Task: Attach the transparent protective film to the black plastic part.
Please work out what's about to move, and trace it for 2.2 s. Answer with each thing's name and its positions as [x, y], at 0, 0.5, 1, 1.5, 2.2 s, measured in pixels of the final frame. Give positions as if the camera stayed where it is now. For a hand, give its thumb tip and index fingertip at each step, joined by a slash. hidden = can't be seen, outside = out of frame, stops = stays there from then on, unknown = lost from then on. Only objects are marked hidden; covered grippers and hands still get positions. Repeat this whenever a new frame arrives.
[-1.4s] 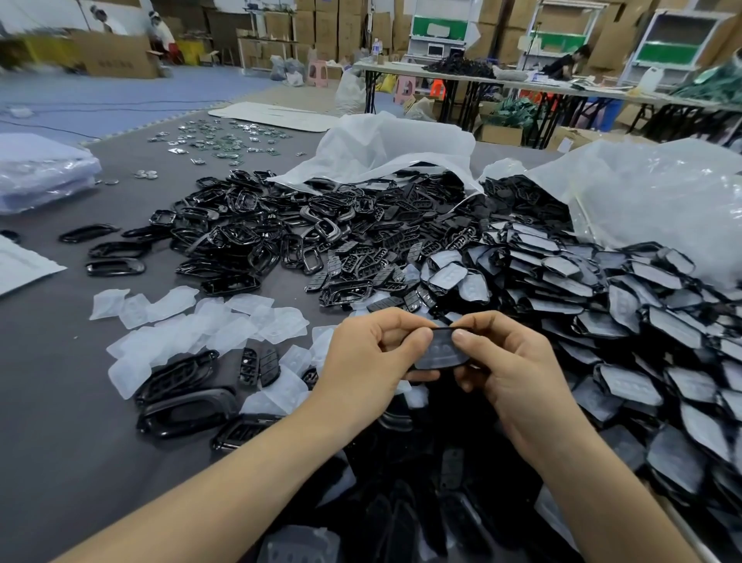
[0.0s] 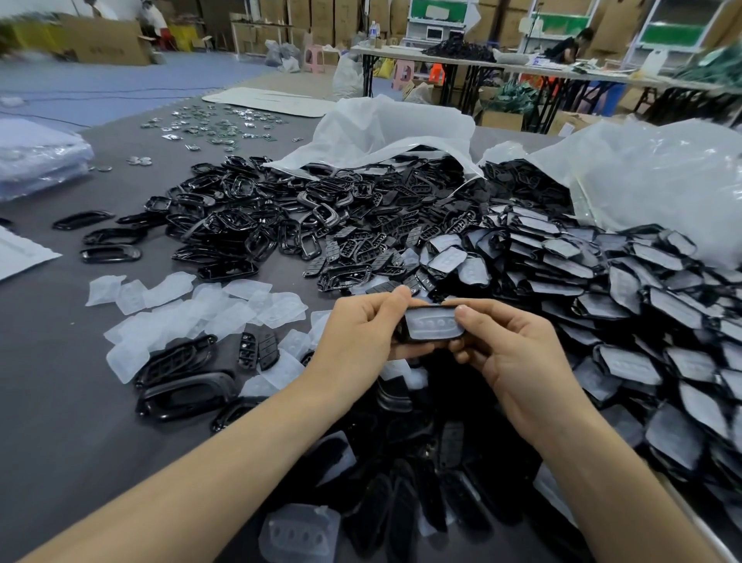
black plastic key fob shell with translucent film: [431, 324] [443, 323] [440, 307] [455, 308] [457, 328]
left hand: [408, 286]/[441, 308] [447, 340]/[460, 271] [424, 319]/[446, 288] [432, 310]/[455, 312] [438, 348]/[433, 343]
right hand: [452, 311]/[439, 308] [463, 309]/[454, 302] [472, 298]/[459, 307] [486, 286]/[481, 303] [459, 323]/[462, 315]

